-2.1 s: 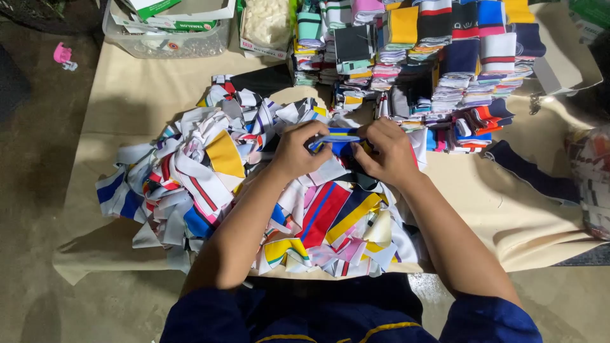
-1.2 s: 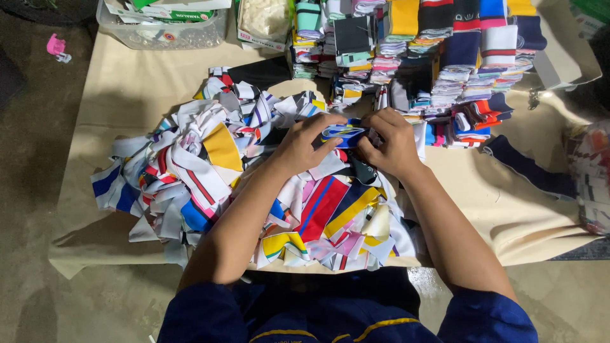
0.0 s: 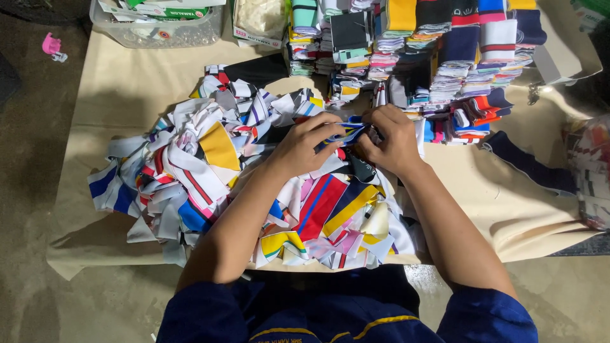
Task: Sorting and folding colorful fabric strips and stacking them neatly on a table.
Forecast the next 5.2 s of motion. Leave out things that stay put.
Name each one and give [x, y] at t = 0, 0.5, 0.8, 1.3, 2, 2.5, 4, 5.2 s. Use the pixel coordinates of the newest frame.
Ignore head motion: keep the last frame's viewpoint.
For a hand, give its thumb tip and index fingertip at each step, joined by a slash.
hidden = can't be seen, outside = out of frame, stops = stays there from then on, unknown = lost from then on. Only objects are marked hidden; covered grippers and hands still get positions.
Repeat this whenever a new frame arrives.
left hand: [342, 141]/[345, 136] [347, 144]/[337, 141] [347, 142]/[336, 139] [347, 144]/[348, 141] [346, 140]/[349, 136] [346, 138]/[347, 135] [337, 127]/[348, 113] [333, 127]/[340, 125]
right hand: [359, 132]/[362, 126] [357, 131]/[364, 129] [360, 134]/[368, 128] [350, 151]/[344, 123] [347, 140]/[351, 130] [350, 135]/[351, 129] [368, 127]/[365, 119] [359, 139]/[347, 123]

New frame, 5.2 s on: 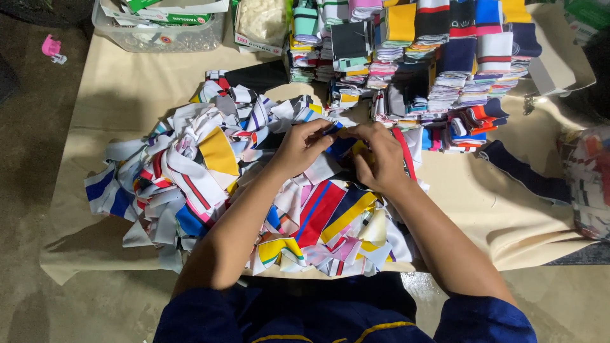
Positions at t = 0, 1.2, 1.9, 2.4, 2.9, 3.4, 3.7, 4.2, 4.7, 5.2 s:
left hand: [334, 134]/[340, 132] [339, 147]/[346, 146] [332, 141]/[341, 142] [333, 135]/[341, 135] [336, 134]/[346, 123] [336, 134]/[349, 114] [335, 134]/[346, 124] [343, 139]/[339, 131] [344, 139]/[335, 134] [341, 136]/[333, 132]
right hand: [359, 146]/[348, 130] [351, 150]/[353, 144] [345, 151]/[350, 143] [346, 149]/[349, 143] [349, 145]/[353, 138] [350, 149]/[351, 134] [347, 145]/[351, 132] [344, 146]/[355, 128] [338, 141]/[342, 131] [337, 141]/[335, 134]

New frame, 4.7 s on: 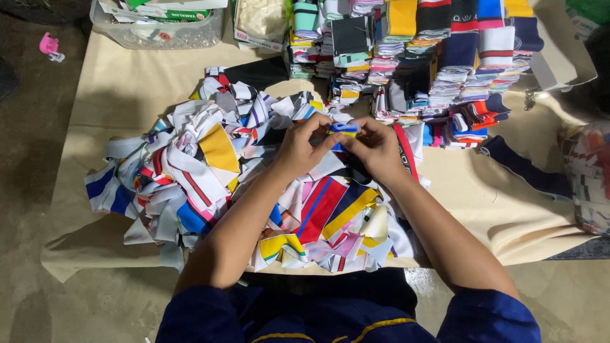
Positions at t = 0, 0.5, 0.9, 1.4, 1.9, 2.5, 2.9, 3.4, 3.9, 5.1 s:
blue fabric strip with yellow stripe: [344, 131] [334, 137] [333, 132] [336, 134] [339, 134] [370, 116] [448, 94] [520, 83] [465, 120] [478, 119]
left hand: [344, 135]/[334, 131] [341, 132]/[333, 129] [335, 128]/[326, 126] [340, 135]/[335, 128] [339, 133]/[328, 132] [366, 116]/[362, 113] [436, 95]/[433, 87] [397, 150]/[397, 138] [411, 151]/[416, 138] [416, 137]/[427, 125]
right hand: [338, 138]/[341, 128] [337, 138]/[335, 131] [333, 139]/[334, 144] [335, 142]/[331, 141] [335, 140]/[339, 135] [386, 117]/[381, 109] [462, 104]/[464, 91] [550, 93]/[538, 78] [483, 118]/[475, 114] [502, 119]/[490, 114]

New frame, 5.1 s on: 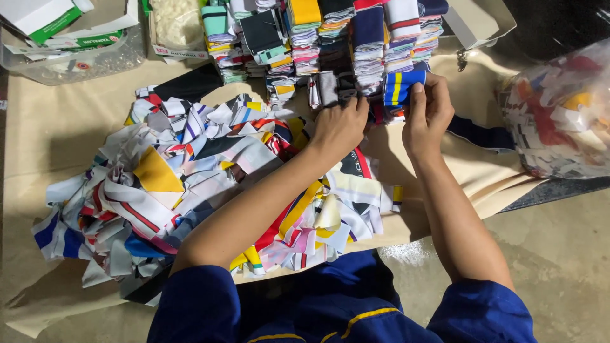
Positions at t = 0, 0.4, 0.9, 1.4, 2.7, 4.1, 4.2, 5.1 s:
blue fabric strip with yellow stripe: [403, 88] [402, 87] [390, 92] [383, 96] [370, 106] stops
navy fabric strip with white stripe: hidden [368, 106] [352, 126] [333, 111] hidden hidden hidden [296, 106]
folded teal fabric strip: hidden hidden hidden hidden hidden [348, 134] [348, 134] [314, 102]
left hand: [357, 116]/[363, 103] [357, 122]/[360, 124] [358, 132]/[362, 126] [341, 106]/[340, 108] [351, 145]/[361, 132] [349, 140]/[351, 131] [348, 139]/[351, 131] [311, 105]/[314, 100]
right hand: [424, 84]/[413, 81] [424, 84]/[414, 80] [405, 86]/[397, 85] [398, 92]/[393, 90] [382, 107]/[381, 96] [379, 129]/[381, 122] [379, 126]/[382, 118] [321, 95]/[334, 80]

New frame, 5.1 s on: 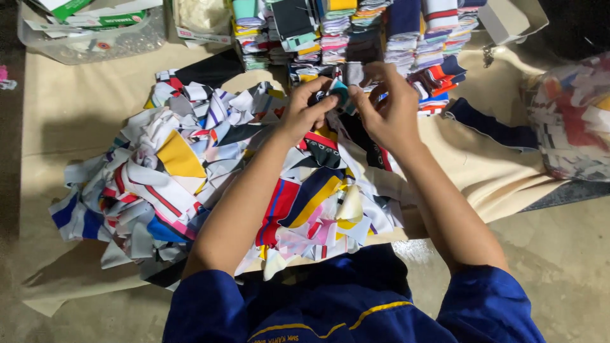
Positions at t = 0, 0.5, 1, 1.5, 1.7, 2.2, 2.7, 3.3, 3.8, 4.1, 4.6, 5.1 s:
navy fabric strip with white stripe: [320, 97] [311, 96] [323, 104] [336, 119] [337, 119] [331, 115] [324, 109] [324, 109] [329, 114] [309, 95] [332, 102] [343, 95]
folded teal fabric strip: [339, 94] [341, 90] [367, 72] [374, 70] [373, 70] stops
left hand: [336, 98]/[339, 93] [342, 91]/[335, 83] [342, 103]/[343, 94] [347, 119]/[354, 117] [347, 120]/[354, 118] [341, 117]/[348, 111] [336, 107]/[334, 91] [335, 108]/[332, 87] [336, 114]/[339, 84] [326, 82]/[326, 91] [327, 87]/[344, 67] [330, 87]/[340, 87]
right hand: [351, 87]/[365, 72] [337, 99]/[339, 105] [369, 79]/[363, 95] [373, 74]/[366, 92] [370, 75]/[366, 98] [371, 77]/[364, 95] [354, 101]/[359, 100] [353, 99]/[361, 97] [353, 94]/[347, 82] [345, 102]/[348, 89] [326, 112]/[337, 103] [355, 94]/[347, 96]

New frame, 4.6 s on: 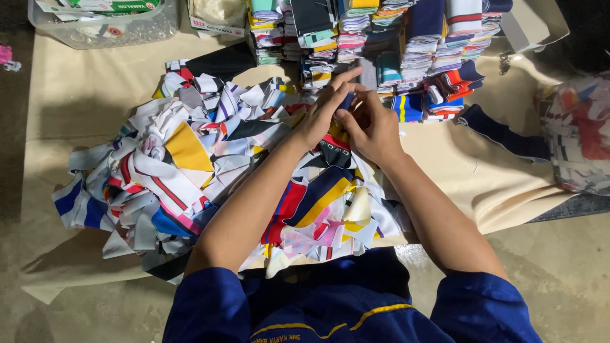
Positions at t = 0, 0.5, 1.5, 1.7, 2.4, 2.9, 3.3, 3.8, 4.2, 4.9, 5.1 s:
navy fabric strip with white stripe: [347, 101] [358, 95] [360, 94] [353, 102] [367, 99] [361, 101] [363, 98] [362, 99] [363, 105] [360, 94] [363, 93]
left hand: [344, 86]/[361, 66] [346, 86]/[356, 86] [355, 91]/[351, 94] [353, 98]/[349, 97] [349, 88]/[344, 90] [368, 113]/[365, 80] [358, 95]/[358, 95] [357, 95]/[353, 97] [359, 96]/[365, 87] [348, 93]/[350, 86] [357, 94]/[364, 80]
right hand: [340, 111]/[352, 103] [371, 95]/[362, 96] [368, 98]/[368, 85] [371, 99]/[359, 92] [377, 101]/[373, 94] [364, 99]/[357, 94] [366, 100]/[361, 94] [370, 96]/[362, 98] [364, 98]/[357, 99] [362, 100]/[358, 92] [365, 100]/[359, 93]

